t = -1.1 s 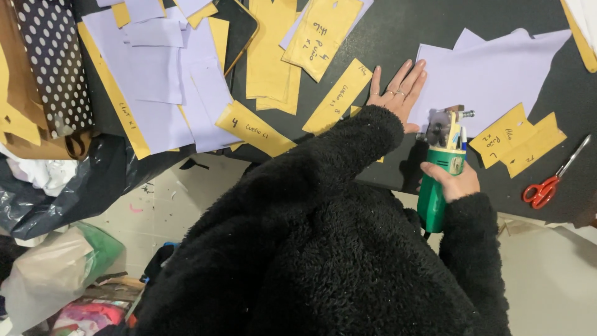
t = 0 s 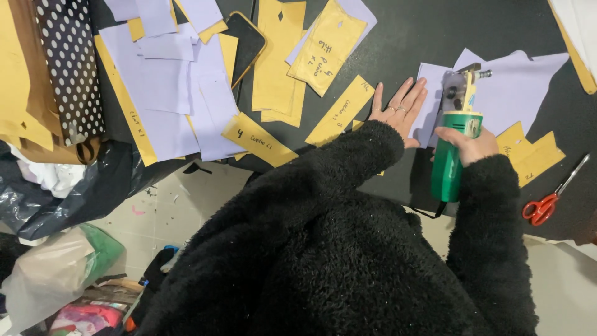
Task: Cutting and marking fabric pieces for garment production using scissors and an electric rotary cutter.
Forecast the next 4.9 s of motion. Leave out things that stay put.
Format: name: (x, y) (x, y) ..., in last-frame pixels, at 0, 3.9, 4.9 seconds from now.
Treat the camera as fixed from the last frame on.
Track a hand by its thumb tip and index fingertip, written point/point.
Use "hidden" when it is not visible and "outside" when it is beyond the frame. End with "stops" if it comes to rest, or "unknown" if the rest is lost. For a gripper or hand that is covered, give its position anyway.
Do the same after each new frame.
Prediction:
green electric rotary cutter: (455, 133) hidden outside
red-handled scissors: (552, 197) (521, 194) (472, 229)
lilac fabric strip: (428, 101) (421, 140) (421, 146)
left hand: (417, 146)/(423, 89) (429, 141)/(435, 131) (424, 151)/(431, 142)
right hand: (439, 132)/(445, 130) (521, 190)/(521, 186) (473, 254)/(450, 234)

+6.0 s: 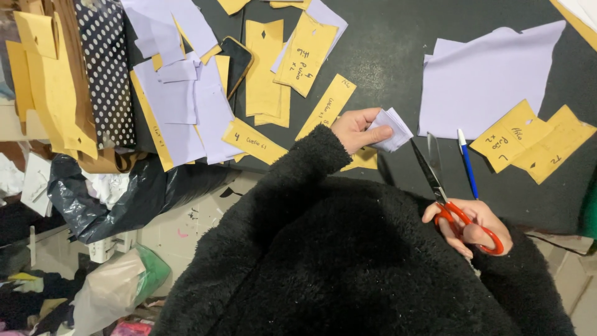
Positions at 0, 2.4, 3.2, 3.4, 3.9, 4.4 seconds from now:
red-handled scissors: (445, 203) hidden (551, 168) stops
blue and white pen: (467, 163) (467, 163) (488, 179) (568, 110) outside hidden
large lilac fabric sheet: (485, 82) (485, 82) (483, 97) (480, 93) (495, 77) outside
lilac fabric strip: (391, 130) (249, 133) stops
left hand: (388, 131)/(398, 124) (353, 138)/(348, 136) (440, 73)/(428, 49) (440, 68)/(433, 46) (459, 39)/(452, 29) (482, 53)/(506, 1)

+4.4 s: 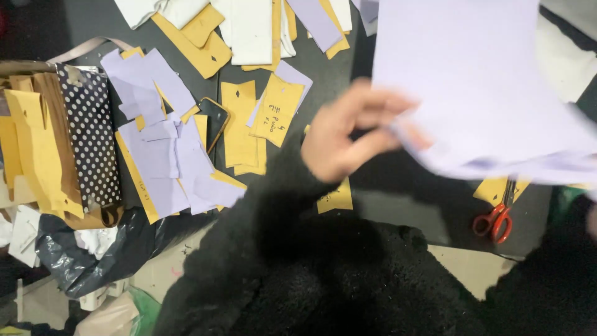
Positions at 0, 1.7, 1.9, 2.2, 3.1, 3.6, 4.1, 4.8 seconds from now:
blue and white pen: hidden hidden (543, 35) (520, 98) (406, 147) (382, 147) stops
large lilac fabric sheet: (471, 93) (426, 102) (408, 101) (408, 107) stops
long yellow pattern template: (304, 146) (304, 146) (304, 146) (304, 146) (315, 125) (363, 143) (362, 142) (361, 137)
yellow cuff template marked L: (491, 189) (491, 189) (491, 189) (481, 109) (503, 137) stops
yellow cuff template marked M: (336, 196) (336, 196) (336, 196) (336, 196) (336, 196) (312, 185) (282, 169) (282, 169)
left hand: (400, 132)/(408, 97) (406, 27)/(391, 38) (389, 32)/(384, 26) (370, 129)/(375, 123) (320, 130)/(311, 122) (326, 190)/(307, 134) (352, 166)/(356, 129) (351, 164)/(357, 129)

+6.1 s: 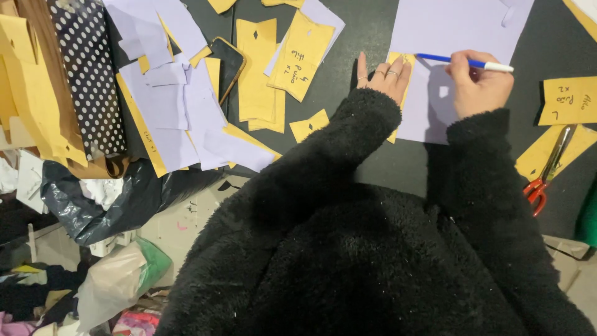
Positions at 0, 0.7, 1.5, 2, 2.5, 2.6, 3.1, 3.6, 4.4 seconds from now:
green electric rotary cutter: (589, 217) (589, 217) (589, 217) (589, 217) (589, 217) (589, 217) outside (525, 239) (344, 183)
blue and white pen: (464, 62) (410, 139) (405, 96) (412, 52) (482, 60) (476, 114) (480, 134) stops
long yellow pattern template: (397, 93) (397, 93) (397, 93) (397, 93) (397, 93) (397, 93) (348, 43) (286, 57) (286, 57)
left hand: (391, 93)/(403, 61) (391, 93)/(405, 61) (385, 164)/(387, 141) (379, 160)/(381, 137) (397, 132)/(404, 115) (394, 130)/(404, 113) (319, 68)/(312, 59) (373, 133)/(370, 127) (372, 133)/(368, 127)
right hand: (456, 58)/(453, 56) (405, 142)/(410, 133) (391, 115)/(388, 112) (398, 77)/(398, 78) (446, 78)/(448, 84) (452, 125)/(466, 138) outside (521, 231)/(523, 213) (372, 183)/(394, 174)

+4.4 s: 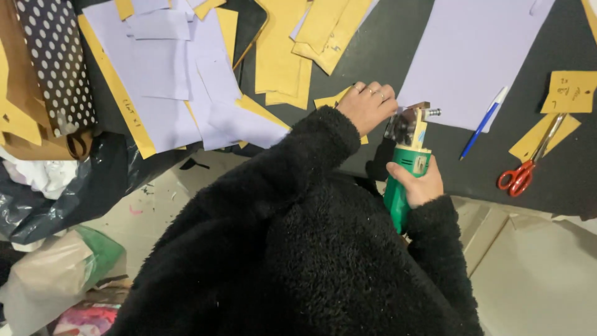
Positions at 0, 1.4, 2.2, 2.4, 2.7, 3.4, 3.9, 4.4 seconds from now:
green electric rotary cutter: (409, 166) (432, 81) (446, 62) (425, 158) (427, 182) (435, 157) (447, 130) (459, 95)
thin lilac fabric scrap: hidden (412, 71) (403, 84) (381, 81) (359, 63) stops
left hand: (392, 108)/(390, 101) (387, 123)/(384, 119) (385, 118)/(381, 113) (352, 81)/(354, 75) (383, 123)/(404, 104) (390, 144)/(412, 110) stops
right hand: (391, 163)/(409, 154) (422, 83)/(432, 78) (432, 85)/(437, 77) (412, 171)/(421, 147) (407, 194)/(421, 181) (415, 156)/(428, 149) (426, 130)/(435, 125) (442, 98)/(449, 92)

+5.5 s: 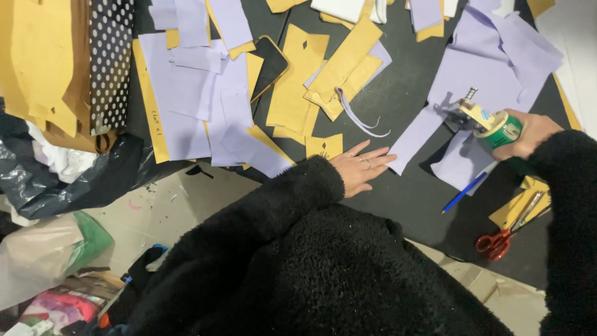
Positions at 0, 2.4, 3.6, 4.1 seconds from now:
green electric rotary cutter: (493, 125) hidden (538, 246) (538, 246)
blue and white pen: (464, 193) (464, 193) (489, 173) (462, 223)
large lilac fabric sheet: (494, 84) (494, 84) (479, 89) (427, 153)
thin lilac fabric scrap: (357, 119) (114, 122) hidden hidden
left hand: (367, 188)/(386, 165) (100, 139)/(93, 140) (441, 81)/(431, 71) (398, 165)/(408, 149)

